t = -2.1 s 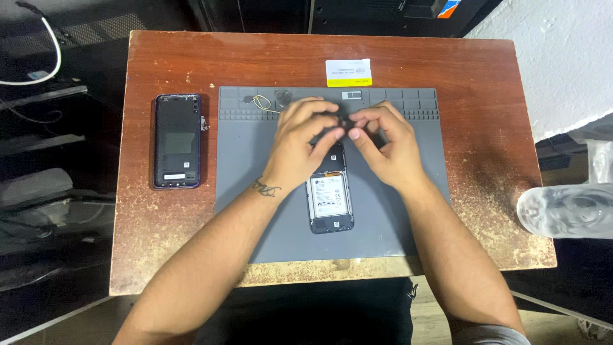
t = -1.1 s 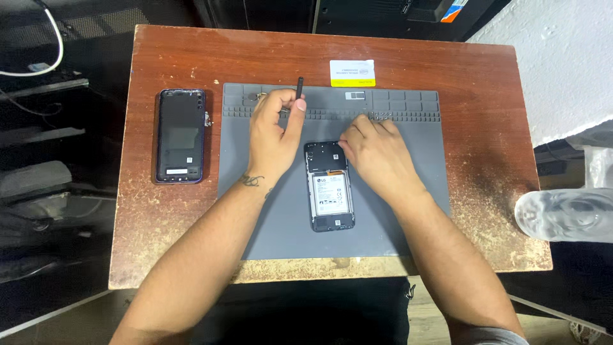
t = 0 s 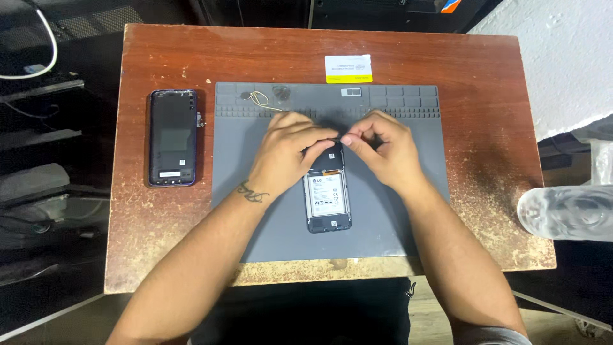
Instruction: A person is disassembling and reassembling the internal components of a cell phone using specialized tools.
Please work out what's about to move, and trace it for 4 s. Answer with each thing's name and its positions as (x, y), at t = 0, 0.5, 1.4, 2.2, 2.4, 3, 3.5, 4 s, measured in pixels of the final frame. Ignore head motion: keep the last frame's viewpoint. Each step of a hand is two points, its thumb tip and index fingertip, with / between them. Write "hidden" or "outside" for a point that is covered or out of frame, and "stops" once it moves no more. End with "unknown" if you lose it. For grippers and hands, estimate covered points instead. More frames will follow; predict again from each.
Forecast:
small black precision screwdriver: (345, 138) (400, 92) (405, 94) (392, 98) (390, 98) (386, 100) (336, 115) (289, 99)
left hand: (329, 143)/(336, 133) (326, 141)/(326, 140) (343, 138)/(338, 143) (335, 135)/(330, 133) (336, 137)/(330, 134) (339, 139)/(332, 132) (319, 124)/(321, 118) (292, 104)/(289, 97)
right hand: (344, 138)/(350, 137) (402, 102)/(411, 92) (408, 103)/(411, 90) (398, 107)/(398, 97) (396, 106)/(395, 97) (386, 107)/(389, 97) (347, 135)/(355, 115) (327, 142)/(335, 141)

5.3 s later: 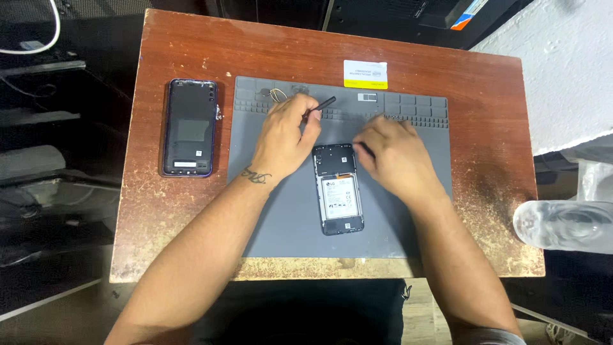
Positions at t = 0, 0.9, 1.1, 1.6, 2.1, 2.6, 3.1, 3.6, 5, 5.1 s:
opened phone with exposed battery: (338, 189) (338, 189) (337, 187) (332, 193) (340, 192) (317, 168) (321, 163) stops
small black precision screwdriver: (317, 108) (316, 107) (316, 108) (319, 111) (321, 118) (323, 126) (325, 133) stops
left hand: (316, 113)/(316, 113) (315, 111)/(313, 113) (316, 112)/(314, 113) (319, 115)/(317, 116) (350, 208)/(317, 164) (306, 195)/(312, 155) (328, 156)/(324, 144) stops
right hand: (356, 145)/(361, 144) (352, 145)/(361, 148) (365, 152)/(375, 155) (372, 164)/(377, 165) (380, 161)/(386, 158) (369, 176)/(373, 170) (357, 182)/(365, 183) (358, 185)/(364, 182) stops

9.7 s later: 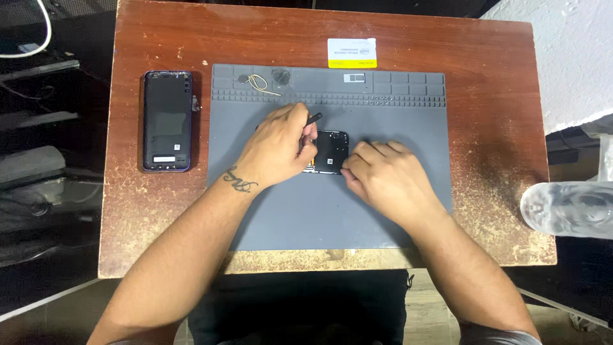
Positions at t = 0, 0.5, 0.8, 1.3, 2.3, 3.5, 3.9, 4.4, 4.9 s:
small black precision screwdriver: (308, 122) (308, 121) (308, 122) (309, 122) (309, 122) (331, 138) (398, 86) (398, 99) (381, 113)
left hand: (309, 140)/(305, 133) (309, 140)/(306, 133) (309, 141)/(306, 134) (309, 141)/(305, 133) (309, 141)/(306, 133) (322, 147)/(319, 149) (314, 127)/(313, 113) (314, 175)/(321, 123) (311, 168)/(314, 118)
right hand: (344, 169)/(352, 168) (339, 170)/(347, 160) (344, 172)/(348, 166) (343, 171)/(353, 173) (395, 115)/(401, 118) (326, 157)/(328, 132) (410, 83)/(414, 72) (404, 87)/(416, 90) (374, 103)/(391, 102)

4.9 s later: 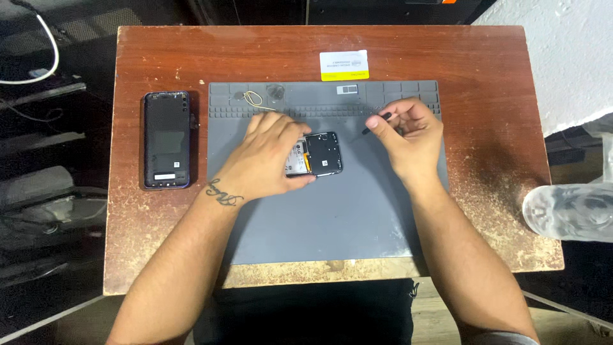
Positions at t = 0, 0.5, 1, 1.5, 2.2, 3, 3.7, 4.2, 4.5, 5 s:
small black precision screwdriver: (374, 125) (375, 132) (373, 131) (368, 131) (357, 137) (349, 139) (340, 140) (342, 142) (345, 140) (345, 138)
right hand: (367, 116)/(384, 114) (376, 110)/(371, 108) (372, 114)/(367, 113) (357, 124)/(370, 124) (345, 137)/(351, 132) (343, 138)/(345, 132) (342, 138)/(329, 127) (340, 142)/(340, 137) (344, 138)/(339, 133) (345, 135)/(340, 131)

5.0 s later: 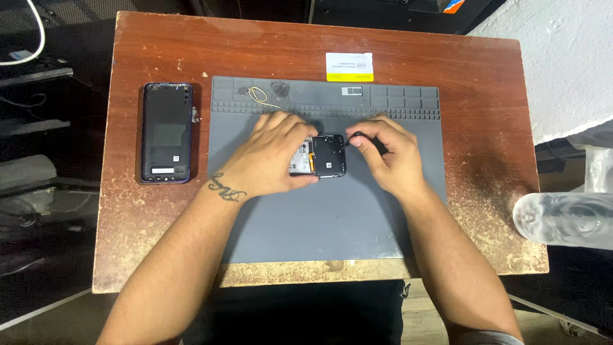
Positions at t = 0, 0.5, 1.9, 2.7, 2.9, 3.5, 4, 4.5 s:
left hand: (309, 182)/(313, 135) (309, 182)/(313, 135) (311, 182)/(314, 136) (311, 182)/(313, 136) (312, 182)/(314, 137) (310, 182)/(315, 137) (327, 163)/(328, 146) (343, 149)/(345, 143)

